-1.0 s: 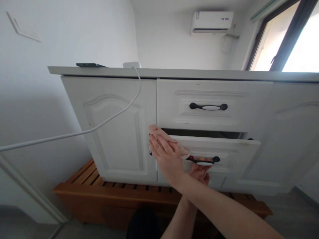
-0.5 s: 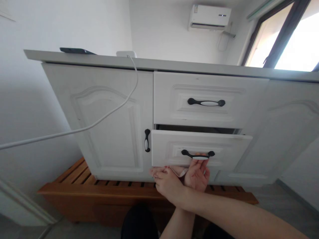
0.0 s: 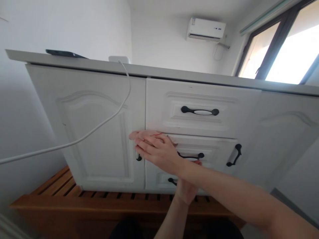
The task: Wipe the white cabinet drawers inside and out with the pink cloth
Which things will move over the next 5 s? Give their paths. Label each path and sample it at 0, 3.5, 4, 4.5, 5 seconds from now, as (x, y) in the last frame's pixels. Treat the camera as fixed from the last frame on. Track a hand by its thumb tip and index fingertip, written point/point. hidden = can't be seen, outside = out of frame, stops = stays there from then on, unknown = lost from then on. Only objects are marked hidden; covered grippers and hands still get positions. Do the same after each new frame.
pink patterned cloth: (148, 135) (205, 169) (162, 140) (170, 157) (209, 160)
right hand: (147, 155)/(137, 150) (215, 173)/(204, 173) (157, 147)/(151, 141) (163, 167)/(157, 165) (205, 169)/(198, 167)

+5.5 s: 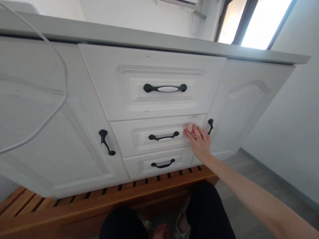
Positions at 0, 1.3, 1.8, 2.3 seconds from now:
pink patterned cloth: (190, 129) (201, 204) (207, 207) (215, 210)
white drawer with black handle: (160, 163) (162, 163) (164, 170) (167, 191)
left hand: (169, 224)/(166, 225) (163, 177)/(165, 165) (165, 186)/(168, 176) (169, 215)/(173, 203)
right hand: (192, 137)/(186, 131) (202, 195)/(199, 184) unknown

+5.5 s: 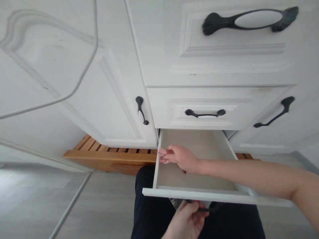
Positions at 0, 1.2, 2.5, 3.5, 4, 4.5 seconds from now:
pink patterned cloth: hidden hidden (165, 134) (173, 134) (177, 134) (170, 155)
white drawer with black handle: (202, 186) (199, 180) (193, 184) (197, 185) (197, 186) (199, 184)
left hand: (198, 202)/(197, 203) (196, 196)/(201, 204) (198, 197)/(204, 210) (198, 197)/(205, 210) (197, 196)/(206, 209) (200, 198)/(208, 211)

